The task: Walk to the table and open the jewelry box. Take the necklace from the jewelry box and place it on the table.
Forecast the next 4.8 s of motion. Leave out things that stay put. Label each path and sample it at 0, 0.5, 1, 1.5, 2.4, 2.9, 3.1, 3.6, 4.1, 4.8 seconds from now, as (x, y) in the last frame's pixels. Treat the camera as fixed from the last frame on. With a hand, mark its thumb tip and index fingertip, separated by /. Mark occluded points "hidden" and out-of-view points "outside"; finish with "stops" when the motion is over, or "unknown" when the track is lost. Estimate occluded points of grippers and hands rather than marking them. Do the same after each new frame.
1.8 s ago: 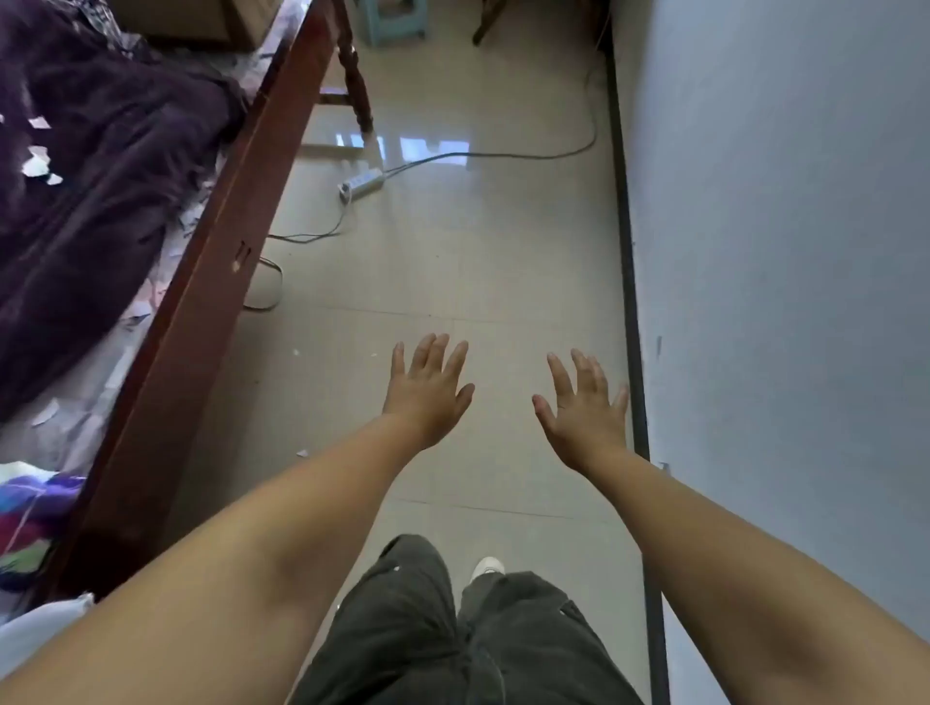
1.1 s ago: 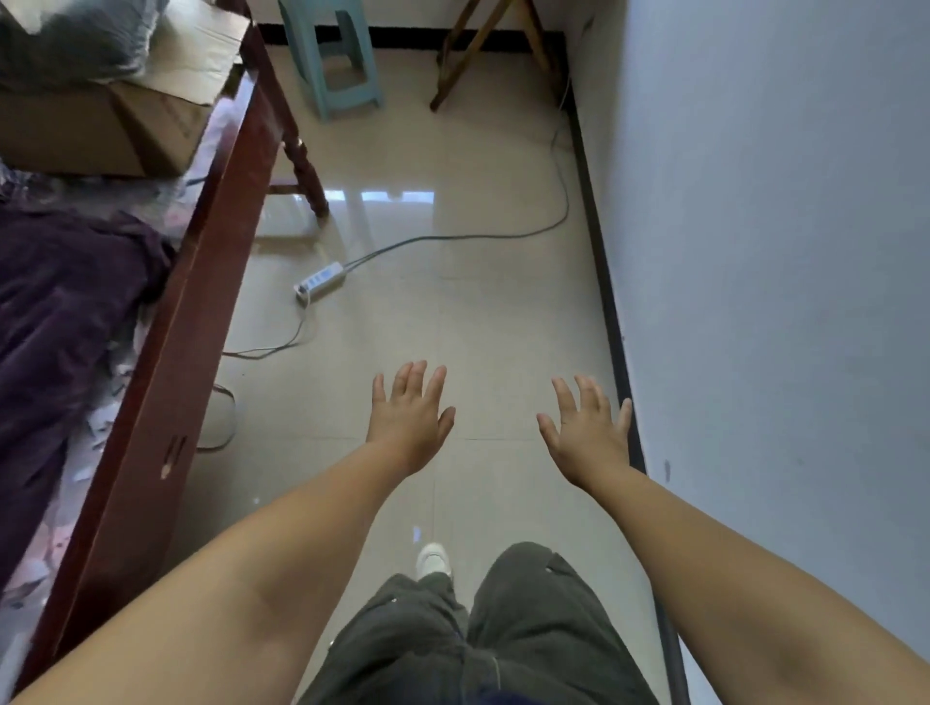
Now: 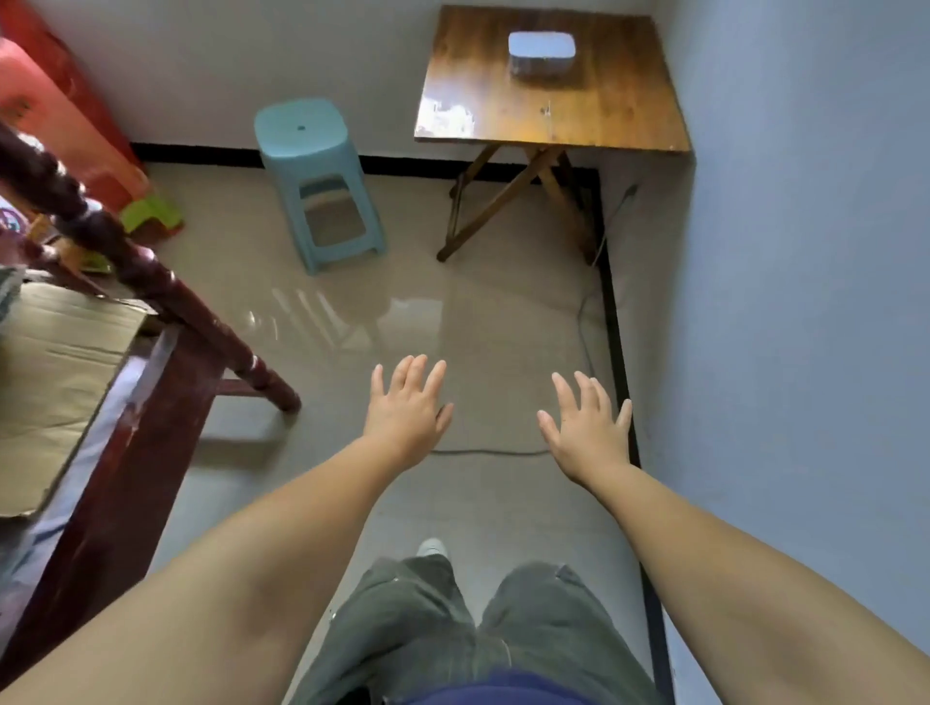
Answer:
clear plastic jewelry box with white lid: (542, 52) (542, 52) (542, 52) (542, 52) (536, 23) (542, 34) stops
silver necklace with round pendant: hidden hidden hidden hidden (523, 37) (523, 37) (523, 37) (524, 48) outside (486, 69)
left hand: (447, 397)/(436, 355) (512, 207)/(503, 182) (480, 118)/(473, 102) (509, 75)/(496, 63) (512, 30)/(520, 38) (510, 59)/(508, 55) (513, 57)/(509, 54) (513, 57)/(510, 54) (522, 3)/(524, 16) (487, 46)/(489, 52)
right hand: (544, 410)/(559, 374) (590, 214)/(600, 193) (542, 119)/(550, 109) (551, 64)/(557, 57) (547, 2)/(547, 11) (563, 9)/(562, 1) (543, 13)/(537, 15) (521, 54)/(520, 57) outside (493, 111)/(491, 111)

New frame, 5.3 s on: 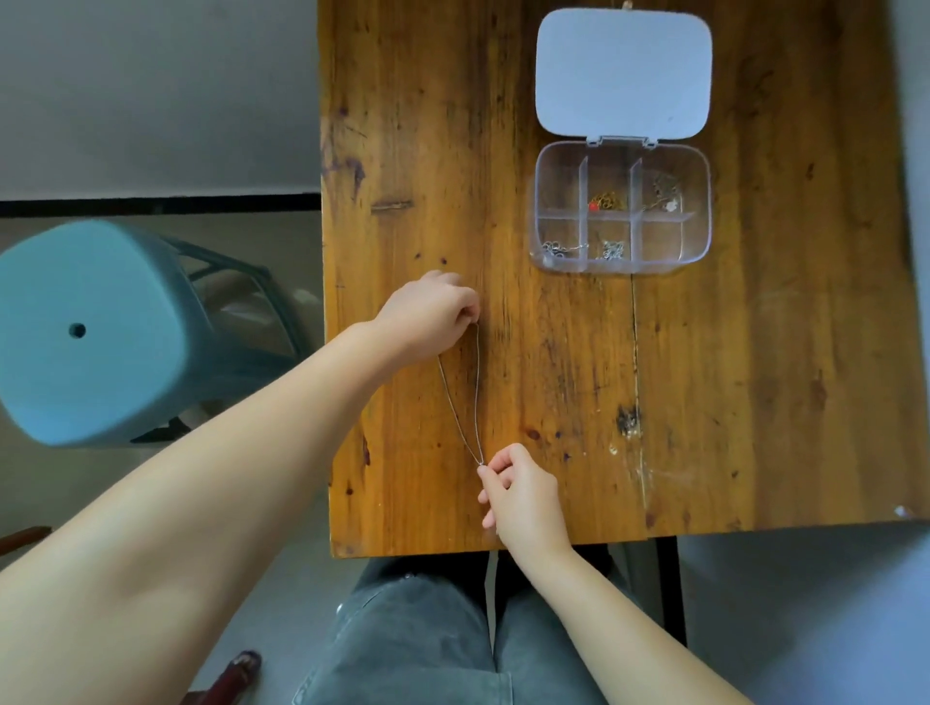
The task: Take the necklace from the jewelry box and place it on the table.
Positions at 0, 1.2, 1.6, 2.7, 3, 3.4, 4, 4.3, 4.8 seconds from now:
silver necklace with round pendant: (468, 392) (473, 319) stops
gold necklace with red pendant: (603, 202) (591, 201) (607, 194) (548, 402) stops
rose-gold necklace with white flower pendant: (664, 193) (664, 193) (664, 193) (664, 193) (664, 193) (660, 205) (670, 211) (676, 214) (754, 211)
left hand: (467, 309)/(473, 313) (556, 239)/(543, 241) (555, 242)/(541, 231) (555, 337)/(546, 325) (588, 284)/(590, 260) (596, 246)/(594, 246) (596, 250)/(593, 249) (597, 250)/(594, 251) (742, 230)/(736, 248)
right hand: (483, 462)/(486, 467) (587, 213)/(581, 185) (598, 194)/(590, 195) (533, 445)/(548, 448) (671, 285)/(656, 287) (685, 201)/(672, 209) (680, 202)/(679, 213) (676, 203)/(672, 207) (768, 203)/(755, 192)

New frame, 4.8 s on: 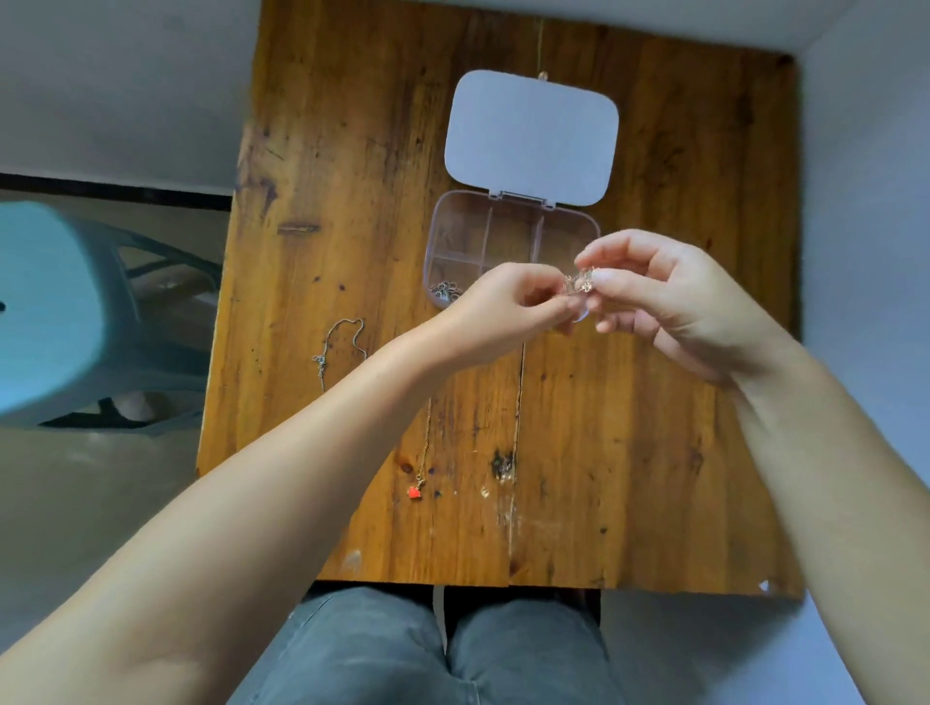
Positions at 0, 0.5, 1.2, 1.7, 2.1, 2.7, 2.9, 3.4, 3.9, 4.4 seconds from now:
rose-gold necklace with white flower pendant: (581, 282) (500, 399) (479, 443) stops
silver necklace with round pendant: (445, 292) (445, 292) (445, 292) (440, 287) (472, 285) (596, 440) (568, 442) (561, 451) stops
left hand: (583, 298)/(581, 313) (466, 333)/(466, 362) (439, 331)/(446, 302) (431, 296)/(433, 272) (476, 311)/(489, 274) (595, 361)/(569, 386) (575, 360)/(551, 378) (533, 342)/(546, 318) (464, 294)/(467, 296) (467, 295)/(467, 294)
right hand: (586, 277)/(572, 265) (528, 452)/(517, 445) (504, 352)/(488, 346) (441, 296)/(436, 302) (477, 281)/(462, 271) (607, 464)/(599, 466) (576, 495)/(576, 497) (573, 432)/(574, 436) (504, 314)/(492, 300) (510, 308)/(500, 301)

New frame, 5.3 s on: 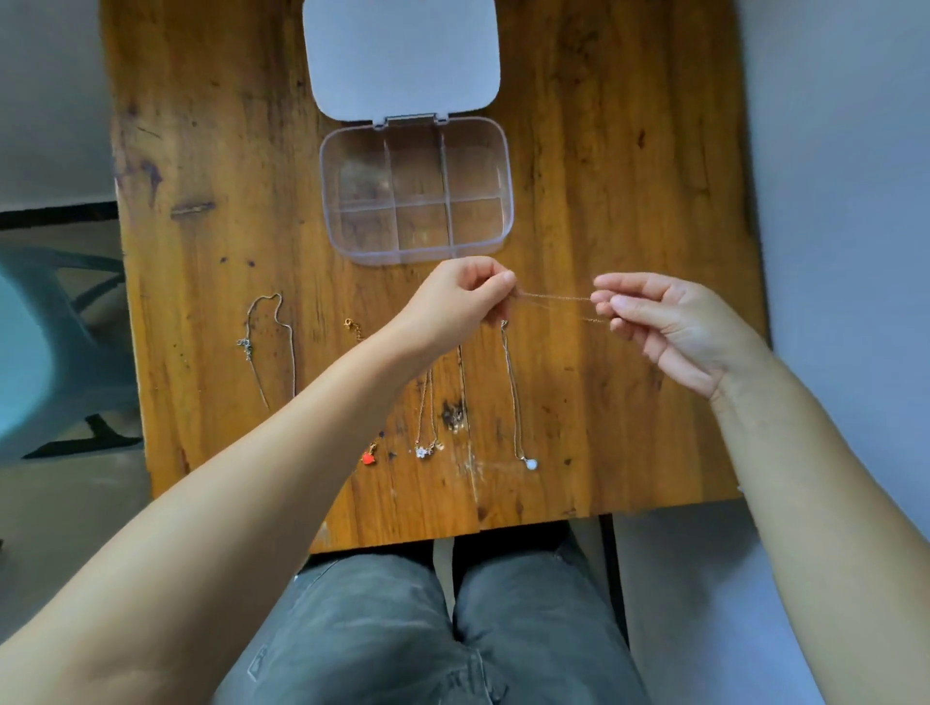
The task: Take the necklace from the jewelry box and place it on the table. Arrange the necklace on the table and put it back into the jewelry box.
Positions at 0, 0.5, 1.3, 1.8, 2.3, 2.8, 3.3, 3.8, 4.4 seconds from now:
silver necklace with round pendant: (272, 360) (272, 360) (272, 360) (272, 360) (293, 379) (263, 378) (289, 243) (357, 147) (369, 179)
thin silver necklace with small charm: (558, 301) (619, 332) (587, 366) (559, 384) stops
left hand: (509, 273)/(518, 301) (581, 222)/(600, 232) (581, 263)/(576, 265) (430, 324)/(434, 305) (322, 452)/(288, 454) (296, 444)/(295, 450) (165, 286)/(174, 289) (329, 145)/(335, 152) (328, 296)/(326, 298)
right hand: (608, 305)/(596, 284) (633, 388)/(623, 377) (585, 450)/(590, 457) (529, 378)/(521, 385) (294, 361)/(287, 343) (269, 368)/(278, 375) (383, 208)/(387, 228) (338, 50)/(329, 59) (360, 223)/(347, 233)

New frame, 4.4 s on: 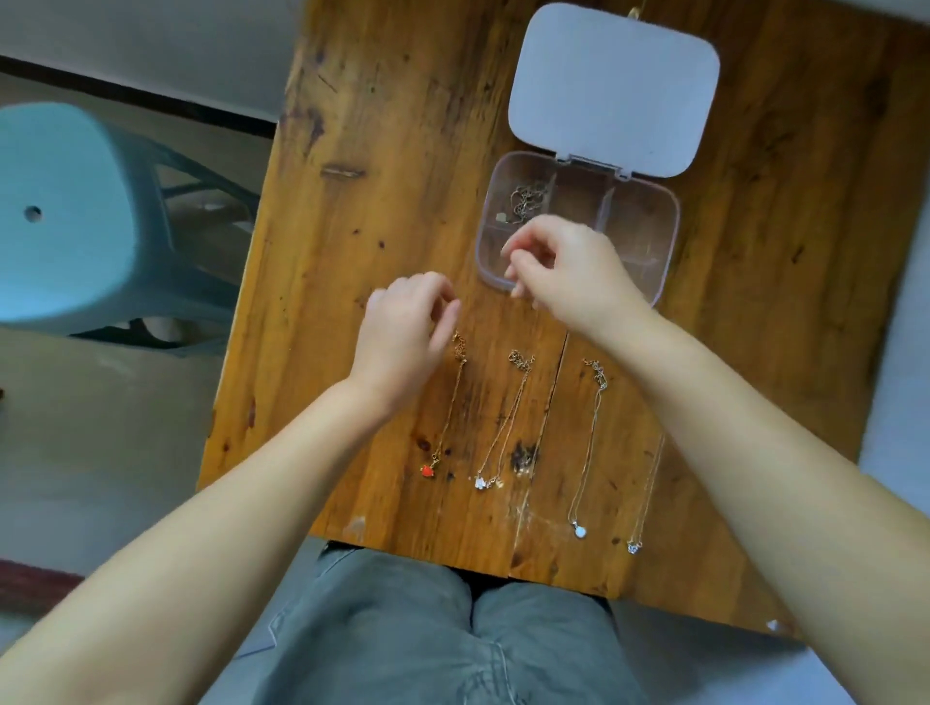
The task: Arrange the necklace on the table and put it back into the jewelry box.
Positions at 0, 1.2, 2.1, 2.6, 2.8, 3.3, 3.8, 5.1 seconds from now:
gold necklace with red pendant: (450, 404) (587, 219) (563, 220) stops
silver necklace with round pendant: (590, 448) (590, 448) (590, 448) (579, 463) (594, 448) (648, 324) (518, 246) (504, 261)
thin silver necklace with small charm: (648, 491) (648, 491) (648, 491) (648, 491) (648, 491) (648, 491) (648, 491) (676, 463)
left hand: (452, 306)/(448, 306) (560, 207)/(561, 208) (586, 391)/(604, 368) (577, 395)/(590, 382) (581, 398)/(593, 383) (559, 343)/(566, 373) (497, 234)/(513, 229) (685, 372)/(681, 371)
right hand: (519, 252)/(501, 256) (613, 184)/(608, 171) (611, 444)/(604, 442) (584, 523)/(576, 519) (631, 484)/(616, 483) (781, 280)/(772, 276) (536, 232)/(522, 235) (678, 529)/(674, 529)

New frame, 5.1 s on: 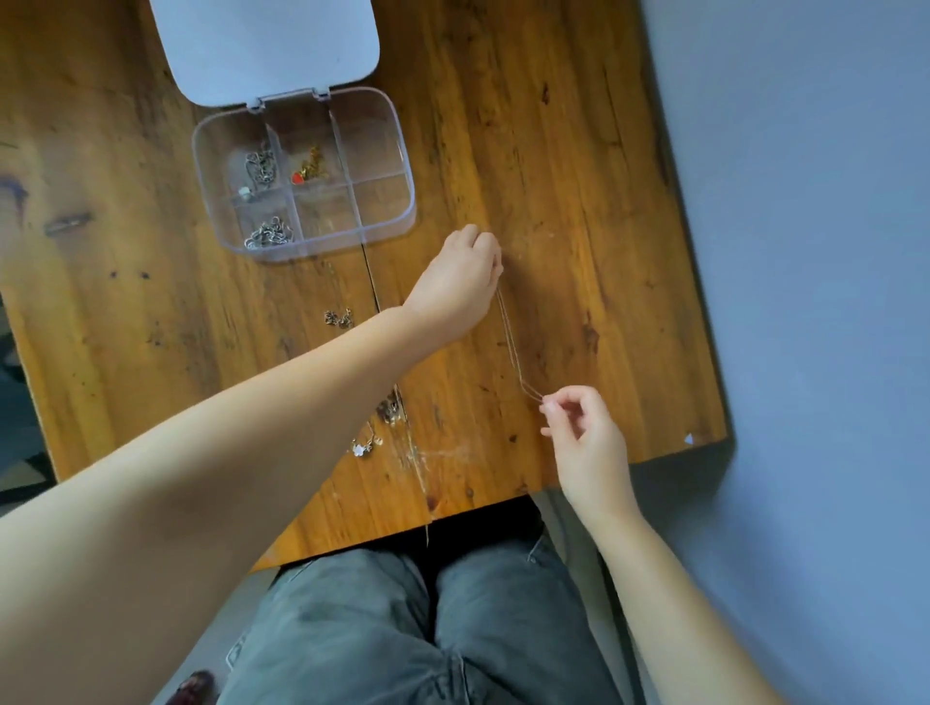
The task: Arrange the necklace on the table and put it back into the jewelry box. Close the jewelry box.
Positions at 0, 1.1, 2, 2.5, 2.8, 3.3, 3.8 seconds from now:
rose-gold necklace with white flower pendant: (363, 433) (363, 433) (347, 408) (534, 321) (591, 293) (556, 296) (556, 296)
thin silver necklace with small charm: (511, 342) (305, 216) (318, 220) stops
left hand: (491, 255)/(492, 257) (269, 195)/(285, 192) (366, 453)/(351, 449) (534, 380)/(521, 376) (594, 358)/(581, 352) (272, 196)/(268, 197) (168, 60)/(177, 47)
right hand: (548, 401)/(544, 403) (326, 196)/(320, 193) (349, 338)/(356, 347) (551, 207)/(544, 214) (582, 211)/(583, 216) (498, 85)/(490, 106) (377, 15)/outside

